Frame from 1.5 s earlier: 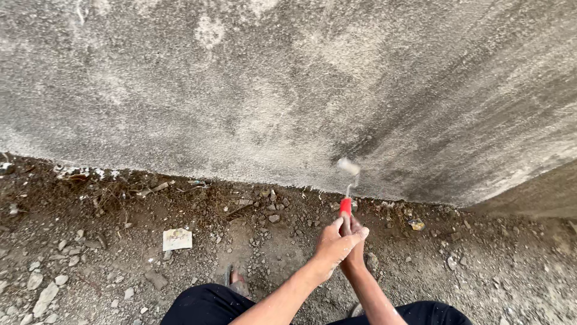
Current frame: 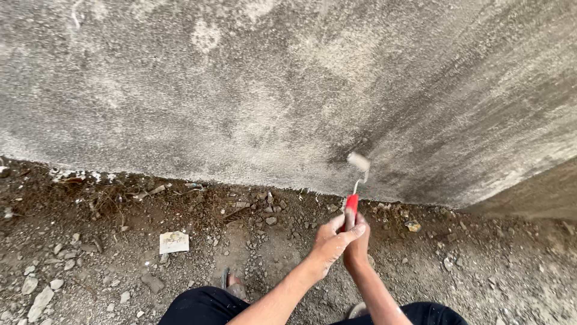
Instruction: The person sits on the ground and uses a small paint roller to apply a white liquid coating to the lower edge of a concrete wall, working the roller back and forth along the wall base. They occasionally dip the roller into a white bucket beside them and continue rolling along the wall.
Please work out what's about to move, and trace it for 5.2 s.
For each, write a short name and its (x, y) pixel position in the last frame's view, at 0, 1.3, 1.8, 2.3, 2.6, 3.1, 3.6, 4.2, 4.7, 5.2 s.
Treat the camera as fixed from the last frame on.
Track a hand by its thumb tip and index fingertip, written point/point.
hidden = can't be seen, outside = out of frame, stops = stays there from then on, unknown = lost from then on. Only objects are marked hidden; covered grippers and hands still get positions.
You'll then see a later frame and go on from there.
small paint roller with red handle: (354, 193) (347, 214) (328, 229) (334, 214) (347, 214) (343, 206) (355, 204) (353, 205) (333, 208) (328, 207)
left hand: (362, 228)/(358, 216) (336, 240)/(330, 236) (326, 262)/(322, 250) (314, 261)/(311, 242) (310, 263)/(307, 248) (311, 275)/(308, 254) (309, 286)/(305, 269) (309, 288)/(306, 266) (309, 292)/(303, 273) (312, 290)/(304, 274)
right hand: (349, 208)/(343, 218) (339, 237)/(333, 241) (331, 256)/(324, 251) (343, 237)/(331, 230) (349, 232)/(341, 226) (339, 226)/(337, 222) (349, 227)/(351, 218) (341, 223)/(344, 212) (320, 233)/(329, 219) (319, 235)/(327, 222)

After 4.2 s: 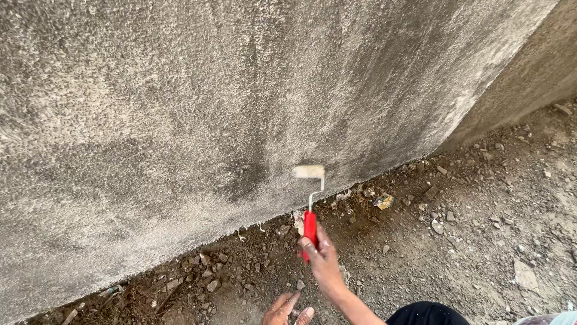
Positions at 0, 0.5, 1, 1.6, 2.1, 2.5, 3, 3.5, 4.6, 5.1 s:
small paint roller with red handle: (310, 210) (294, 221) (289, 222) (290, 215) (311, 207) (300, 224) (305, 220) (293, 230) (266, 236) (269, 228)
left hand: (309, 312)/(300, 286) (311, 315)/(302, 294) (313, 312)/(303, 295) (315, 316)/(307, 298) (315, 319)/(306, 300) (313, 323)/(307, 300) (314, 319)/(306, 300) (287, 296)/(275, 290) (280, 284)/(277, 274) (279, 283)/(272, 267)
right hand: (302, 239)/(304, 221) (288, 258)/(297, 233) (288, 260)/(296, 237) (289, 249)/(296, 226) (304, 240)/(302, 223) (293, 252)/(285, 243) (297, 246)/(288, 237) (286, 264)/(285, 251) (275, 277)/(270, 271) (278, 266)/(274, 257)

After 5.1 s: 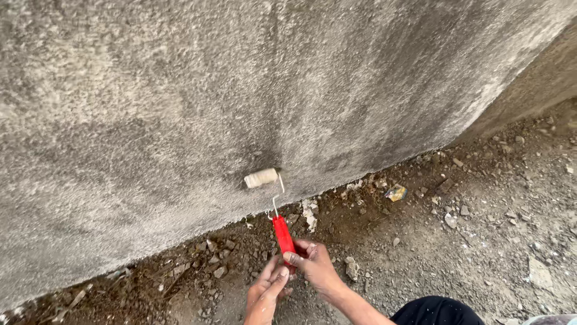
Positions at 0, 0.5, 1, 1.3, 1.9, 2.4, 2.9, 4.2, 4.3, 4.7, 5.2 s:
small paint roller with red handle: (277, 216) (284, 204) (284, 210) (284, 209) (288, 204) (288, 209) (288, 205) (288, 205) (286, 209) (285, 208) (286, 203)
left hand: (285, 271)/(278, 255) (285, 274)/(278, 253) (285, 276)/(280, 255) (277, 272)/(279, 257) (280, 274)/(282, 256) (283, 274)/(284, 261) stops
right hand: (285, 255)/(281, 245) (292, 250)/(290, 247) (290, 251)/(286, 247) (287, 250)/(285, 249) (295, 246)/(291, 238) (294, 247)/(295, 238) (294, 244)/(293, 237) (293, 242)/(289, 235) (292, 246)/(292, 244) (292, 245)/(291, 231) (295, 244)/(292, 232)

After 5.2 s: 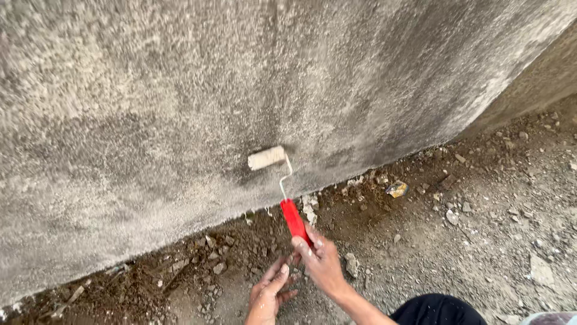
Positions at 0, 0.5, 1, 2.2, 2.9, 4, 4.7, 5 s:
small paint roller with red handle: (286, 199) (283, 208) (284, 208) (287, 198) (284, 205) (289, 200) (283, 211) (288, 199)
right hand: (294, 241)/(292, 228) (290, 245)/(291, 229) (287, 244)/(285, 228) (299, 239)/(297, 227) (295, 246)/(291, 234) (300, 240)/(296, 237) (288, 247)/(285, 250) (296, 240)/(291, 239)

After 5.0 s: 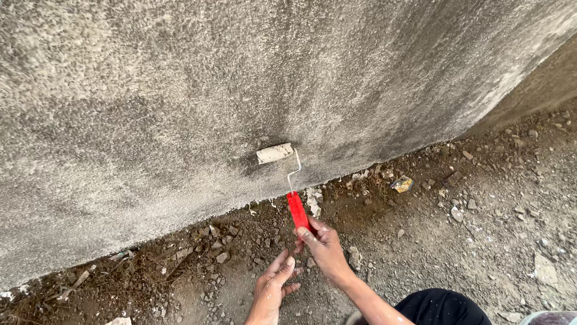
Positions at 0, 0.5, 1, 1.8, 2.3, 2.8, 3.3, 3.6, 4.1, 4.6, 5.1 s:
small paint roller with red handle: (292, 191) (285, 207) (294, 199) (292, 196) (310, 165) (305, 177) (290, 191) (310, 163) (298, 179) (294, 187) (318, 172)
left hand: (290, 260)/(287, 252) (290, 261)/(290, 252) (303, 247)/(303, 238) (302, 225)/(302, 217) (288, 220)/(282, 215) (284, 222)/(280, 215) (283, 225)/(282, 219) (287, 224)/(285, 218) (283, 229)/(279, 223) (284, 228)/(281, 220) (285, 227)/(283, 220)
right hand: (300, 232)/(294, 230) (292, 246)/(291, 250) (300, 234)/(297, 236) (294, 222)/(291, 225) (304, 192)/(300, 202) (307, 203)/(302, 210) (294, 217)/(290, 224) (309, 194)/(304, 198) (302, 209)/(298, 214) (294, 215)/(295, 220) (319, 204)/(317, 201)

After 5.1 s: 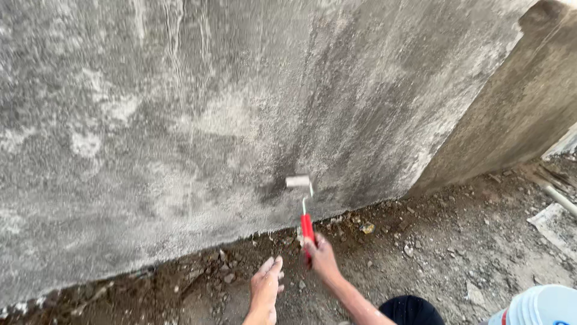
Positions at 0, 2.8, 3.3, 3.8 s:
small paint roller with red handle: (305, 214) outside outside outside
right hand: (306, 240)/(303, 239) outside outside outside

